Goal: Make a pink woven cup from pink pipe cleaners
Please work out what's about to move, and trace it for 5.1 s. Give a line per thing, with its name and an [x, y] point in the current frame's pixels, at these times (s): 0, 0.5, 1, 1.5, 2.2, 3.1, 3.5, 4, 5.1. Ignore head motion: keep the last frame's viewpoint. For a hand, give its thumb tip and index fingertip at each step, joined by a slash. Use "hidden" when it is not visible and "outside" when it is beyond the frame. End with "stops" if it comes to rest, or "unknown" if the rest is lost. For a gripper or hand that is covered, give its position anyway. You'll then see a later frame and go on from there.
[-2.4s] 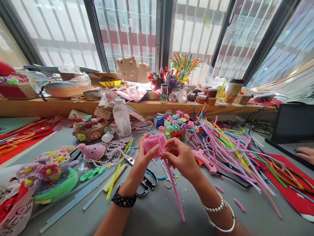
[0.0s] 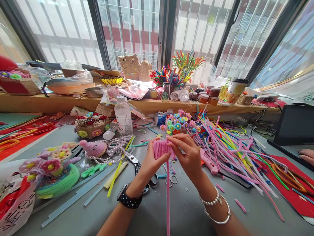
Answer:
pink pipe cleaner cup: [162, 149] [162, 150] [167, 156] [170, 159] [170, 161] [146, 138] [159, 140] [161, 142] [167, 147]
left hand: [170, 151]/[160, 140] [171, 154]/[161, 139] [173, 161]/[166, 145] [176, 164]/[171, 150] [175, 160]/[170, 150] [144, 135]/[146, 134] [165, 146]/[154, 135] [163, 143]/[157, 133] [166, 146]/[164, 138]
right hand: [171, 145]/[165, 139] [166, 147]/[166, 144] [169, 149]/[170, 155] [171, 147]/[172, 156] [171, 150]/[171, 158] [202, 128]/[193, 130] [165, 157]/[167, 129] [167, 150]/[167, 132] [181, 135]/[178, 138]

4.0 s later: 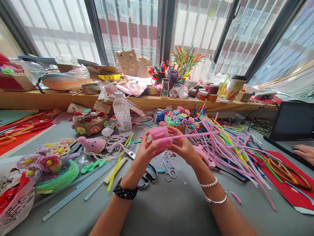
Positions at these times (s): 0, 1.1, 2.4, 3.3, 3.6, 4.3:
pink pipe cleaner cup: [160, 138] [166, 142] [155, 136] [163, 141] stops
pink hot glue gun: [204, 155] [204, 155] [201, 137] [195, 133] stops
left hand: [161, 139]/[156, 129] [165, 141]/[163, 134] [152, 135]/[153, 127] [164, 139]/[160, 134] stops
right hand: [166, 146]/[166, 128] [179, 131]/[177, 134] [199, 142]/[203, 145] [192, 142]/[199, 138] [192, 142]/[197, 139] [196, 141]/[199, 139]

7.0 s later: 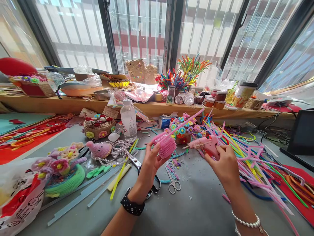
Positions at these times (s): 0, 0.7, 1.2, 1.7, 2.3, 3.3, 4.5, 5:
pink pipe cleaner cup: [165, 144] [172, 149] [180, 157] [180, 158] [180, 160] stops
pink hot glue gun: [206, 145] [204, 163] hidden hidden hidden hidden [220, 173] [220, 173]
left hand: [160, 143]/[158, 138] [169, 150]/[165, 140] [179, 158]/[174, 148] [178, 160]/[174, 148] [178, 161]/[177, 150] [177, 162]/[179, 149] [177, 156]/[181, 154] [164, 144]/[165, 146]
right hand: [205, 151]/[211, 149] [203, 161]/[211, 167] [201, 152]/[197, 151] [200, 152]/[196, 154] [198, 154]/[197, 157] [198, 156]/[196, 159] [183, 175]/[186, 147] [189, 174]/[186, 149]

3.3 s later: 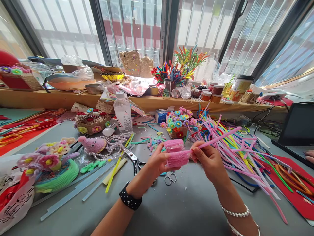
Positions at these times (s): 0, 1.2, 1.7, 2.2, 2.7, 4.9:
pink pipe cleaner cup: [176, 153] [177, 153] [177, 152] [182, 145] stops
clear plastic water bottle: [123, 113] [123, 113] [123, 113] [123, 111] [118, 105] hidden
left hand: [172, 154]/[174, 142] [172, 149]/[177, 146] [159, 138]/[160, 140] [132, 119]/[117, 114] [128, 113]/[115, 108] unknown
right hand: [193, 149]/[191, 151] [178, 167]/[181, 140] [183, 165]/[181, 142] [186, 155]/[186, 137] stops

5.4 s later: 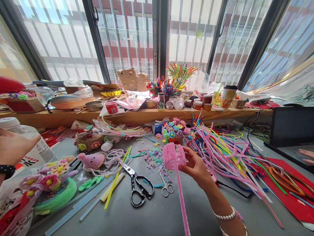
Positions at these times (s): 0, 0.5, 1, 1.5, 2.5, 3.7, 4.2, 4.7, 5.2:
pink pipe cleaner cup: [174, 156] [171, 159] [167, 161] [166, 166] [169, 172] [170, 172] [172, 175] stops
right hand: [178, 166]/[178, 148] [175, 169]/[176, 150] [170, 170]/[171, 153] [171, 179]/[169, 157] [172, 173]/[172, 176] [173, 164]/[174, 171] [174, 163]/[176, 171] stops

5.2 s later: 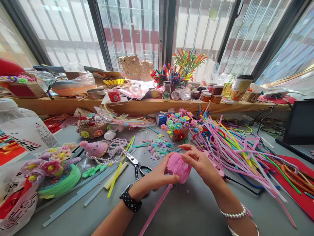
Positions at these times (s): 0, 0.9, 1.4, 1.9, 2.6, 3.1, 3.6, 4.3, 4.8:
pink pipe cleaner cup: [179, 168] [180, 169] [176, 163] [159, 143] [171, 153] [168, 155] [163, 153] [138, 140] [125, 135]
large black-handled scissors: [138, 167] [138, 167] [138, 167] [138, 167] [138, 167] [138, 167] [138, 167] [138, 182] [168, 163]
left hand: [180, 179]/[179, 154] [182, 180]/[182, 155] [175, 159]/[177, 154] [158, 145]/[161, 140] [177, 162]/[171, 144] [173, 157]/[172, 147] [168, 154]/[165, 144] [145, 142]/[143, 136] [130, 137]/[128, 134]
right hand: [181, 155]/[183, 164] [183, 154]/[187, 165] [187, 151]/[182, 148] [210, 140]/[205, 141] [176, 163]/[177, 140] [172, 165]/[173, 144] [174, 163]/[174, 145] [142, 184]/[142, 176] [169, 172]/[171, 174]

